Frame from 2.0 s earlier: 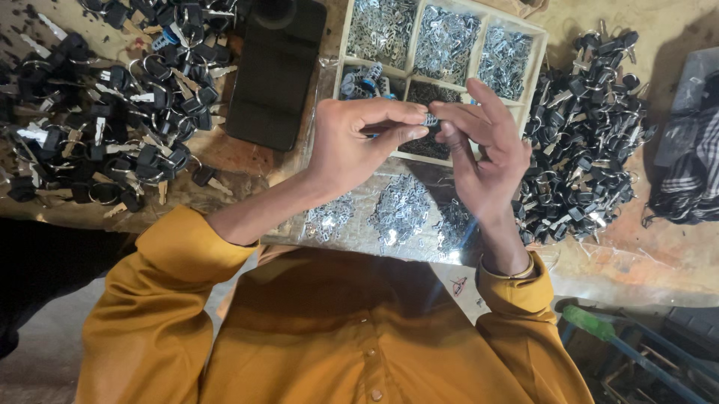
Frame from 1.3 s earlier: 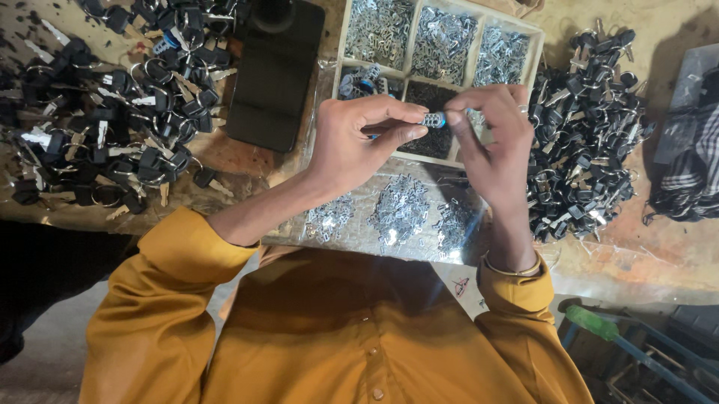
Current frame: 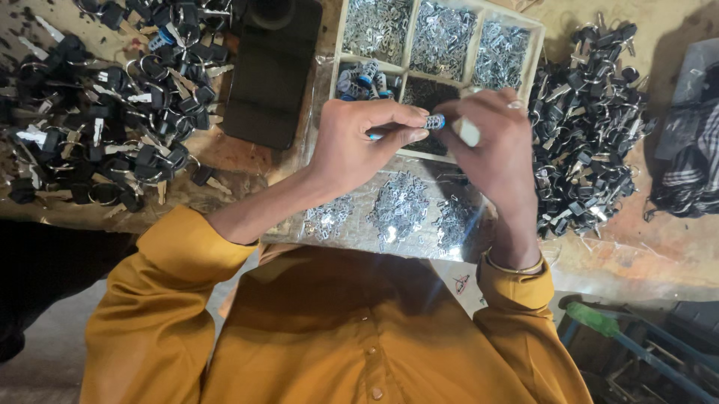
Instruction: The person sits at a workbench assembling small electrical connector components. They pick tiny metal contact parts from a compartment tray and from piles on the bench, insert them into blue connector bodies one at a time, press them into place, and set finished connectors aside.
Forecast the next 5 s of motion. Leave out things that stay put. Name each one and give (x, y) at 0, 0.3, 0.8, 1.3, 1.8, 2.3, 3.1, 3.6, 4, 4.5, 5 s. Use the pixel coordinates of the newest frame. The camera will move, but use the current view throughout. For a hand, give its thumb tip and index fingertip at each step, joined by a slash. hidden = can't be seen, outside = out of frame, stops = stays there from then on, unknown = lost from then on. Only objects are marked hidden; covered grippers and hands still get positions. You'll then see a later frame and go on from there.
small slotted metal cylinder with blue cap: (434, 121) (432, 122) (420, 183) (377, 264) (370, 261) (358, 257) (368, 259) stops
left hand: (418, 131)/(422, 119) (417, 132)/(418, 117) (403, 191)/(403, 180) (366, 274)/(366, 261) (359, 271)/(360, 257) (344, 268)/(346, 253) (358, 269)/(358, 254) (362, 267)/(360, 253) (360, 267)/(359, 252) (360, 267)/(360, 253) (355, 268)/(355, 254)
right hand: (439, 132)/(441, 113) (472, 179)/(479, 172) (428, 240)/(455, 246) (408, 282)/(412, 277) (385, 269)/(394, 260) (378, 276)/(385, 269) (418, 256)/(429, 248) (422, 257)/(423, 256) (479, 227)/(460, 204) (472, 218)/(478, 209) (381, 264)/(387, 259)

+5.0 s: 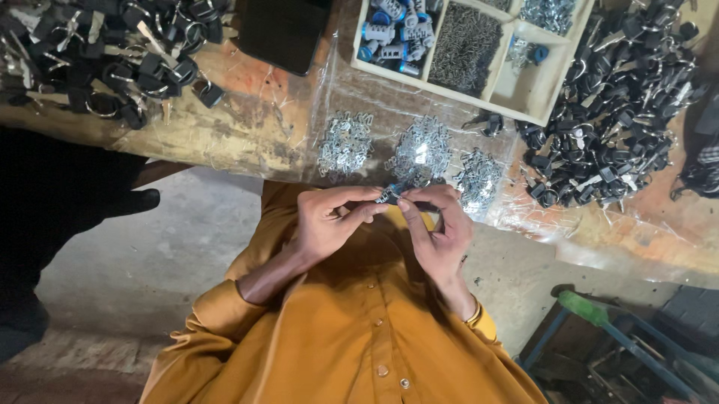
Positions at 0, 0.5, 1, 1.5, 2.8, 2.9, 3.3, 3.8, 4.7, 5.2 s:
small slotted metal cylinder with blue cap: (390, 194) (370, 199) (349, 190) (381, 195) (364, 188) (367, 189) (371, 190) (376, 191) stops
left hand: (373, 207)/(376, 190) (359, 210)/(358, 198) (336, 201)/(337, 189) (370, 207)/(372, 191) (354, 201)/(352, 186) (355, 201)/(355, 187) (360, 202)/(360, 187) (366, 203)/(366, 188) stops
right hand: (405, 201)/(413, 195) (380, 203)/(383, 187) (367, 211)/(371, 198) (397, 205)/(399, 193) (379, 207)/(387, 189) (383, 207)/(386, 199) (409, 198)/(412, 192) (426, 184)/(427, 168) (516, 318)/(556, 344) (417, 198)/(420, 189)

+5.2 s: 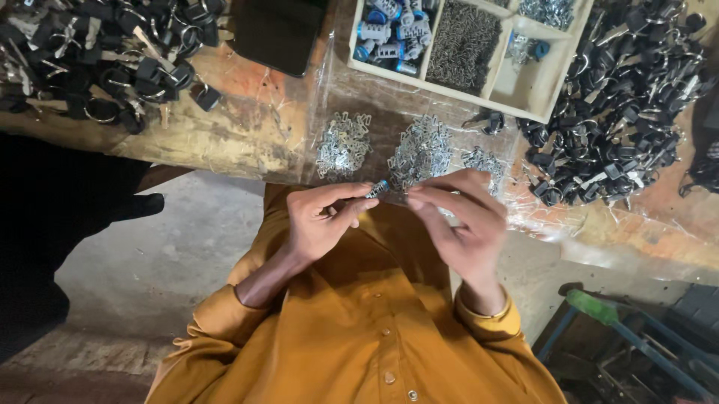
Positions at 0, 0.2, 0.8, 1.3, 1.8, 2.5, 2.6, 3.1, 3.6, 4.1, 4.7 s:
small slotted metal cylinder with blue cap: (377, 189) (376, 191) (373, 193) (359, 196) (388, 195) (390, 197) (393, 198) (390, 196) (385, 196) (389, 204) (395, 223)
left hand: (367, 201)/(365, 187) (365, 204)/(363, 190) (360, 210)/(362, 198) (349, 209)/(347, 195) (376, 209)/(376, 193) (371, 215)/(377, 202) (379, 216)/(380, 205) (377, 206)/(377, 194) (376, 208)/(374, 191) (371, 218)/(375, 209) (389, 231)/(389, 213)
right hand: (413, 200)/(417, 190) (393, 200)/(396, 193) (376, 208)/(387, 201) (383, 210)/(384, 206) (425, 198)/(425, 188) (394, 216)/(405, 199) (397, 216)/(401, 210) (427, 218)/(456, 195) (411, 216)/(412, 207) (384, 223)/(400, 193) (401, 235)/(402, 215)

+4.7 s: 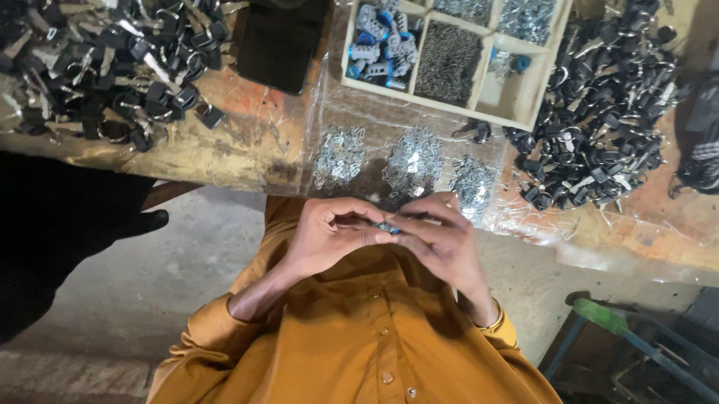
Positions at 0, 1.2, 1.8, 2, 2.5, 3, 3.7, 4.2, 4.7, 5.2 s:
small slotted metal cylinder with blue cap: (388, 227) (390, 211) (399, 220) (402, 225) (399, 220) (393, 217) hidden hidden hidden hidden
key with black plastic head: (476, 130) (534, 157) (415, 219) (415, 225) (425, 212) (415, 217) hidden hidden hidden hidden
left hand: (382, 234)/(382, 218) (383, 213)/(341, 208) (390, 218)/(345, 212) (392, 226)/(344, 221) (387, 217)/(342, 216) (382, 219)/(335, 217) (395, 257)/(370, 242) (402, 183)/(399, 177) (422, 33)/outside outside
right hand: (394, 238)/(394, 219) (533, 157)/(556, 148) (416, 230)/(435, 220) (414, 234)/(437, 231) (441, 212)/(442, 210) (411, 233)/(410, 223) outside (558, 151)/(563, 138) (564, 157)/(571, 146) (593, 140)/(600, 128)

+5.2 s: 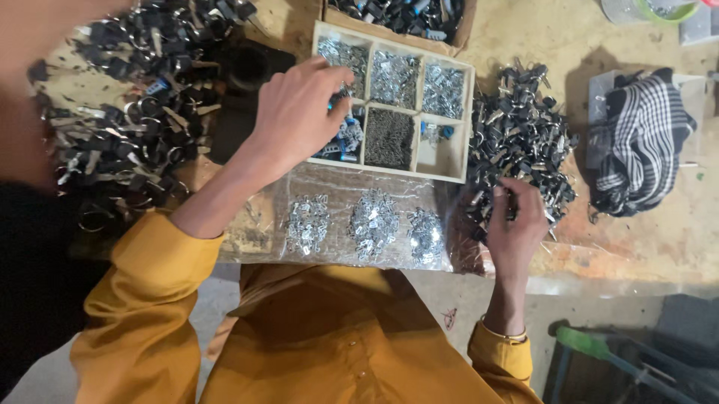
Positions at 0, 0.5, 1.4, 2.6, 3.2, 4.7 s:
small slotted metal cylinder with blue cap: (336, 101) (373, 116) (375, 133) (381, 130) (376, 128) (370, 134)
key with black plastic head: hidden (493, 193) (420, 183) (402, 178) stops
left hand: (346, 101)/(348, 82) (375, 129)/(382, 109) (383, 139)/(376, 126) (377, 141)/(376, 126) (372, 140)/(369, 124) (374, 142)/(370, 130)
right hand: (500, 190)/(503, 180) (495, 190)/(500, 179) (422, 192)/(432, 179) (397, 134)/(394, 127) (396, 130)/(391, 115) (382, 136)/(403, 102)

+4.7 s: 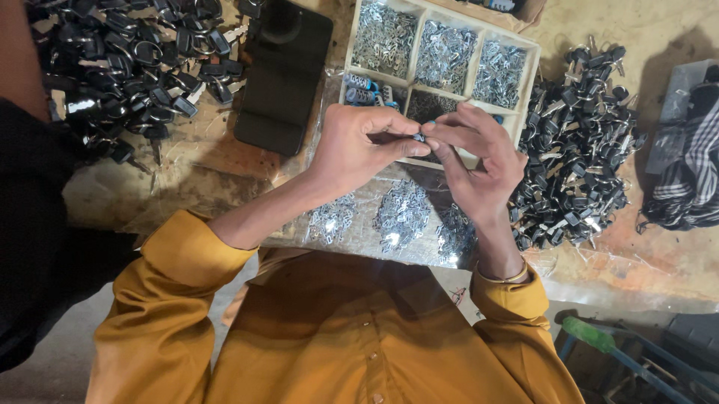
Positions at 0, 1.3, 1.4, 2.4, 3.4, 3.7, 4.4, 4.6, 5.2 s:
small slotted metal cylinder with blue cap: (419, 137) (418, 139) (426, 132) (430, 130) (422, 130) (424, 131) (426, 128) (427, 128) (407, 215)
key with black plastic head: (442, 186) (442, 186) (442, 186) (442, 186) (442, 186) (442, 186) (442, 186) (442, 186) (463, 192)
left hand: (423, 146)/(419, 131) (417, 148)/(418, 133) (417, 143)/(420, 126) (420, 140)/(419, 123) (417, 139)/(415, 128) (417, 141)/(417, 128) (415, 141)/(413, 130) (418, 138)/(414, 127) (395, 223)/(393, 216)
right hand: (432, 138)/(466, 104) (433, 139)/(463, 95) (442, 127)/(447, 110) (447, 127)/(443, 120) (434, 131)/(428, 120) (438, 131)/(434, 118) (475, 119)/(474, 94) (462, 190)/(466, 184) (467, 203)/(474, 194)

